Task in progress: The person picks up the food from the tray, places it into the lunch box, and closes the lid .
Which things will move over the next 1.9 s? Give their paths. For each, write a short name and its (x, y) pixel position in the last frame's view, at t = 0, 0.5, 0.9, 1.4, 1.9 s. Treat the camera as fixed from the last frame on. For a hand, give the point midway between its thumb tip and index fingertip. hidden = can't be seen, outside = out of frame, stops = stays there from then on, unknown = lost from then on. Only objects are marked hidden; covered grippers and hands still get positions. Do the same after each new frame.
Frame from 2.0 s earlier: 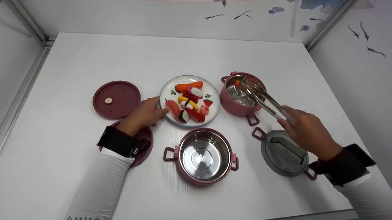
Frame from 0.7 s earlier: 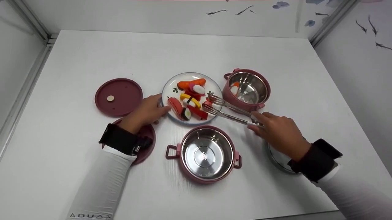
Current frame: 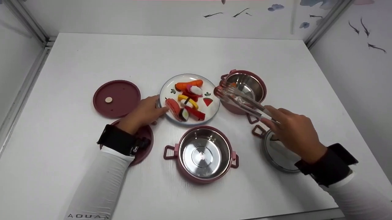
metal tongs: (246, 104) (267, 98) (264, 98) (228, 99) (221, 97)
small round pink toy food: (219, 92) (245, 87) (241, 96) stops
right hand: (265, 116) (284, 112) (281, 111) (245, 107) (235, 105)

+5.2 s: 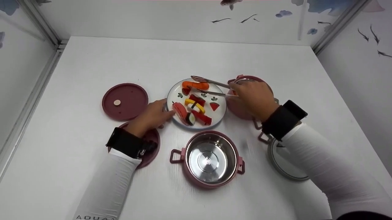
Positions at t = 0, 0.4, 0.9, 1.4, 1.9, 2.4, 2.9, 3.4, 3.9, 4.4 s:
metal tongs: (218, 89) (218, 90) (244, 91) (284, 101) (276, 100) (238, 114) (232, 124) (233, 124) (248, 134) (246, 154)
orange toy sausage: (196, 86) (198, 85) (219, 78) (258, 86) (249, 96) stops
red tuna sushi: (203, 118) (203, 118) (203, 118) (203, 118) (203, 118) (203, 118) (203, 118) (202, 117) (212, 120) (209, 143)
right hand: (231, 94) (232, 95) (261, 102) (299, 113) (292, 112) (255, 124) (250, 134) (252, 134) (271, 147) (273, 166)

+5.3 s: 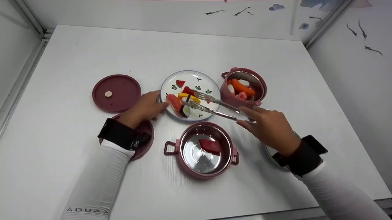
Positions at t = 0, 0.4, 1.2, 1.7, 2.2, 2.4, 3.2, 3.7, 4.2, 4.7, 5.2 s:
metal tongs: (221, 109) (216, 106) (223, 109) (240, 145) (239, 150) (232, 137) (215, 114) (216, 113) (230, 125) (236, 141) (230, 113)
yellow egg sushi: (189, 98) (189, 98) (197, 98) (207, 129) (193, 152) stops
cucumber maki roll: (185, 111) (185, 111) (185, 111) (185, 111) (185, 111) (185, 111) (185, 111) (187, 107) (198, 114) (203, 132) (192, 143)
right hand: (240, 119) (233, 115) (242, 120) (266, 157) (263, 160) (256, 148) (232, 123) (234, 122) (253, 136) (261, 152) (251, 125)

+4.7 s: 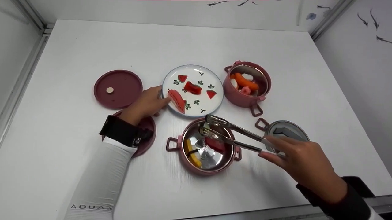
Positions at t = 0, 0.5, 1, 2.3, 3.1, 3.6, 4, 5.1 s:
metal tongs: (239, 137) (233, 109) (219, 95) (241, 114) (239, 122) (209, 104) (207, 104) (248, 143)
cucumber maki roll: (205, 128) (195, 139) stops
dark red toy meat slice: (192, 88) (192, 88) (192, 88) (205, 103) (208, 132) stops
pink salmon sushi: (176, 101) (176, 101) (176, 101) (176, 101) (176, 101) (176, 101) (178, 97) (208, 125)
right hand: (264, 149) (255, 121) (236, 105) (262, 128) (260, 133) (227, 114) (223, 115) (272, 156)

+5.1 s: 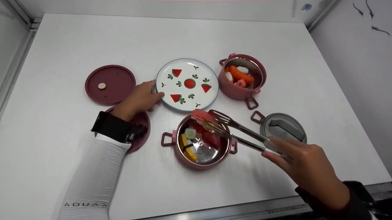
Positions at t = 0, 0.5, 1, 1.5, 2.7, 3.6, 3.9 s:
metal tongs: (243, 136) (247, 150) (254, 122) (299, 72) (294, 81) stops
small maroon lid: (110, 84) (110, 84) (110, 84) (110, 84) (112, 84) (118, 69) hidden
pink salmon sushi: (203, 119) (204, 143) stops
left hand: (168, 93) (167, 93) (167, 93) (167, 93) (120, 72) (105, 68) unknown
right hand: (267, 149) (269, 162) (277, 137) (309, 87) (299, 91) (297, 90) unknown

